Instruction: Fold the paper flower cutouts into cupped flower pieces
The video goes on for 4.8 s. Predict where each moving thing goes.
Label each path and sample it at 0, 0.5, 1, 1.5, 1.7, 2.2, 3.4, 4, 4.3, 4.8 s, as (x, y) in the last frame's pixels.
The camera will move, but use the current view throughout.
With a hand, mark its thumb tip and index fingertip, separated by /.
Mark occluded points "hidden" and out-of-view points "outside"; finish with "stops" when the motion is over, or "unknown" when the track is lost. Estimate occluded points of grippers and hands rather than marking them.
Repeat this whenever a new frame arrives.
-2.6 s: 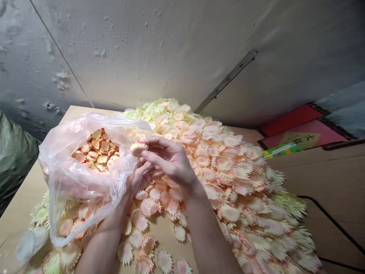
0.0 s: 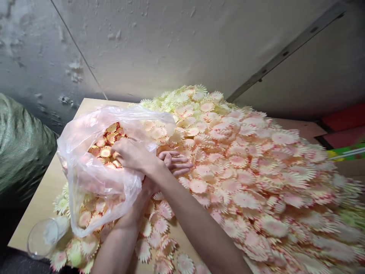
small stack of red-edged paper flower cutouts: hidden hidden (148, 144) (174, 152) (181, 158) (175, 153) (176, 159) (179, 155) (177, 156) (188, 157)
right hand: (120, 152)/(114, 156) (95, 152)/(96, 151) (152, 143)/(149, 141) (178, 154)/(181, 153) (183, 154)/(185, 156) (179, 148)/(183, 153) (183, 160)/(187, 166) (178, 165)/(187, 163) (180, 166)/(187, 167) (191, 163)/(190, 164)

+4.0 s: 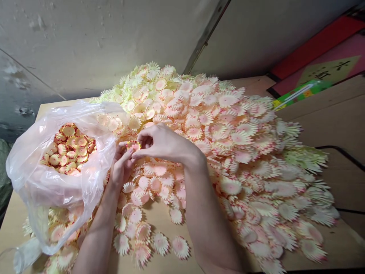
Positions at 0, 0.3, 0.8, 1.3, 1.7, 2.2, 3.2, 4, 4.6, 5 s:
left hand: (133, 149)/(128, 145) (131, 148)/(131, 152) (127, 150)/(133, 150) (140, 155)/(137, 143) (140, 154)/(134, 143) (142, 157)/(134, 144) (144, 158)/(136, 145) (137, 153)/(132, 143) (141, 155)/(135, 141) (141, 155)/(135, 141)
right hand: (134, 157)/(142, 153) (131, 159)/(140, 157) (141, 152)/(143, 153) (143, 143)/(146, 145) (139, 149)/(142, 155) (143, 150)/(143, 157) (146, 150)/(147, 155) (143, 149)/(142, 154) stops

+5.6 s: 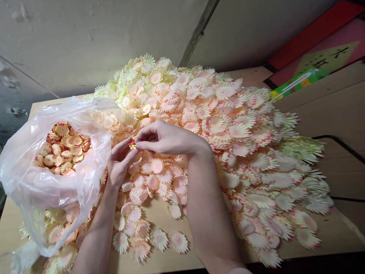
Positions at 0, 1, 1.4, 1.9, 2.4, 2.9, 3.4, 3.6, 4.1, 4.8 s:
left hand: (137, 152)/(130, 139) (139, 152)/(132, 139) (139, 153)/(131, 139) (140, 153)/(132, 139) (140, 153)/(132, 140) (136, 151)/(130, 139) (128, 148)/(123, 144) (129, 148)/(126, 149) (128, 150)/(127, 151) (127, 148)/(124, 144)

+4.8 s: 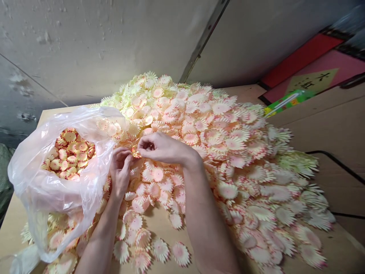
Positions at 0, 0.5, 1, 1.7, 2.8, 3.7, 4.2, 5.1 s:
small stack of red-edged paper flower cutouts: (136, 152) (134, 152) (135, 153) (135, 151) (134, 152) (147, 150) (140, 153) (137, 165)
left hand: (131, 156)/(128, 152) (132, 154)/(127, 155) (130, 154)/(133, 153) (134, 155)/(135, 157) (133, 154)/(135, 157) (142, 159)/(141, 156) (137, 158)/(134, 155) (132, 163)/(126, 159)
right hand: (142, 152)/(141, 156) (141, 151)/(140, 154) (140, 150)/(139, 155) (140, 152)/(142, 157) (137, 152)/(140, 157) (151, 136)/(153, 142) (138, 142)/(141, 146) (155, 109)/(154, 119)

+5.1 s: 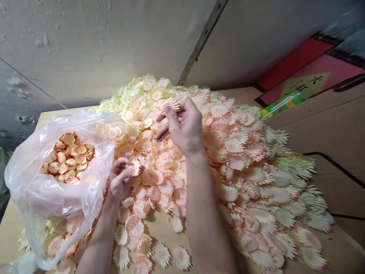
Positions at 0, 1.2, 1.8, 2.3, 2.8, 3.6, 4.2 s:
small stack of red-edged paper flower cutouts: (136, 167) (129, 165) (129, 167) (129, 162) (132, 164) (129, 154) (129, 153)
left hand: (132, 165)/(126, 161) (130, 154)/(128, 156) (130, 155)/(129, 160) (128, 156)/(128, 156) (133, 160)/(133, 159) (130, 157)/(128, 160) (126, 156)/(126, 153)
right hand: (154, 112)/(154, 122) (135, 150)/(129, 146) (131, 147)/(129, 145) (122, 154)/(134, 154) (122, 160)/(137, 154) (139, 135)/(146, 123) (136, 151)/(136, 155)

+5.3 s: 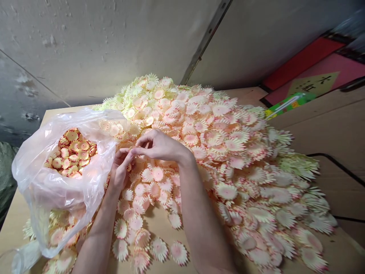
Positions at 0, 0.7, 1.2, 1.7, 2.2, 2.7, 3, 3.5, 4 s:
small stack of red-edged paper flower cutouts: (132, 154) (133, 153) (133, 157) (132, 156) (130, 159) (132, 154) (135, 151) (135, 148) (133, 146)
left hand: (134, 154)/(132, 154) (132, 154)/(131, 154) (135, 157)/(134, 156) (131, 153)/(133, 157) (130, 157)/(127, 146) (133, 156)/(125, 144) (133, 154)/(129, 149) (130, 151)/(129, 146) (129, 151)/(129, 145)
right hand: (131, 153)/(138, 157) (133, 155)/(136, 147) (124, 152)/(134, 145) (135, 143)/(133, 133) (141, 133)/(144, 127) (132, 157)/(133, 153) (136, 149)/(132, 147) (135, 147)/(129, 140) (133, 146)/(131, 139)

